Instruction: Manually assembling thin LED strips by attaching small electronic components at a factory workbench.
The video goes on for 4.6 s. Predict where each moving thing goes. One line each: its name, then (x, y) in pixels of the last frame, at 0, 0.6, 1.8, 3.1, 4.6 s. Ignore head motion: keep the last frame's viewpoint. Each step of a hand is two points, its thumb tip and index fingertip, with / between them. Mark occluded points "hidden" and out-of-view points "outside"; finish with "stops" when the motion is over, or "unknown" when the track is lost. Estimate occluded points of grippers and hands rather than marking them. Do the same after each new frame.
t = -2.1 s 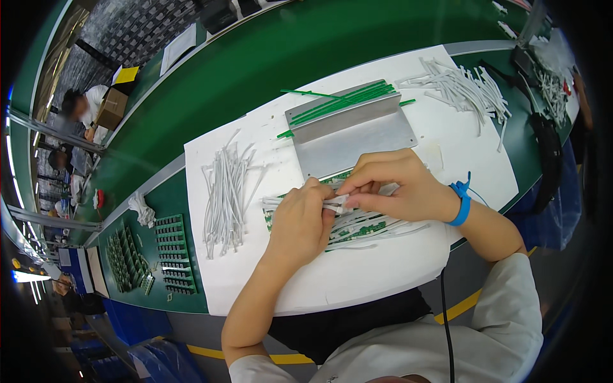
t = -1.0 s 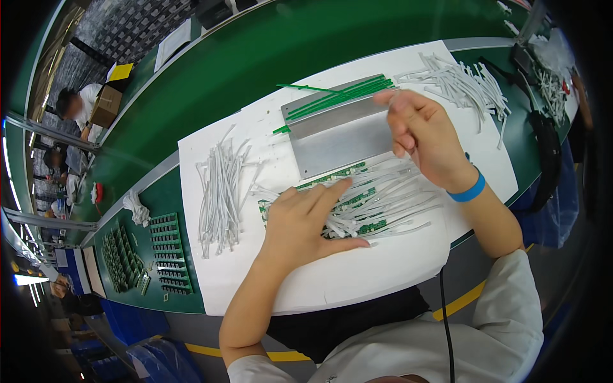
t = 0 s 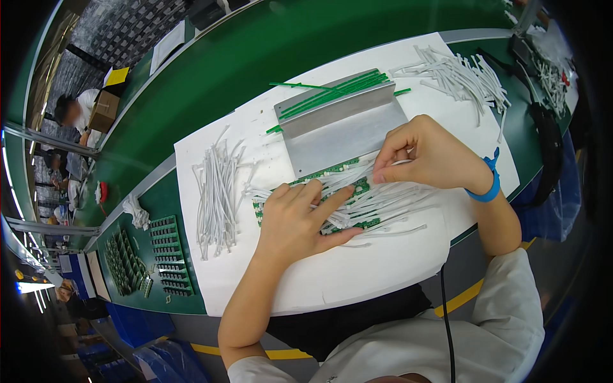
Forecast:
bundle of white wires: (330, 217) (331, 219) (329, 209) (330, 208) (302, 214)
white connector wire: (395, 163) (397, 166) (383, 164) (370, 172) hidden
left hand: (354, 232)/(352, 191) (352, 222)/(346, 188) (353, 212)/(343, 183) (351, 210)/(340, 185) (308, 195)/(307, 164)
right hand: (382, 177)/(376, 171) (384, 180)/(380, 179) (369, 173)/(370, 168) (358, 176)/(362, 174) (411, 83)/(392, 97)

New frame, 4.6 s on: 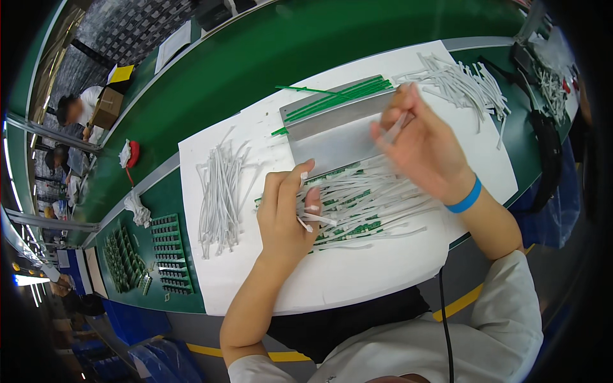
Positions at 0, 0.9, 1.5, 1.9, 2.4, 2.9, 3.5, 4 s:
bundle of white wires: (306, 214) (329, 221) (329, 221) (329, 221) (329, 221) (329, 220) (320, 221) (325, 229)
white connector wire: (396, 127) (386, 185) (383, 180) (382, 181) (382, 181) (376, 187) hidden hidden
left hand: (313, 196)/(314, 165) (348, 213)/(345, 194) (333, 226)/(348, 192) (334, 228)/(349, 193) (332, 229)/(350, 192) (335, 226)/(350, 193) (321, 219)/(340, 178) (333, 225)/(338, 163)
right hand: (417, 90)/(398, 103) (372, 191)/(373, 187) (368, 191)/(372, 189) (368, 191)/(371, 188) (367, 191)/(370, 189) (366, 191)/(368, 189) (346, 224)/(336, 215) (349, 222)/(343, 207)

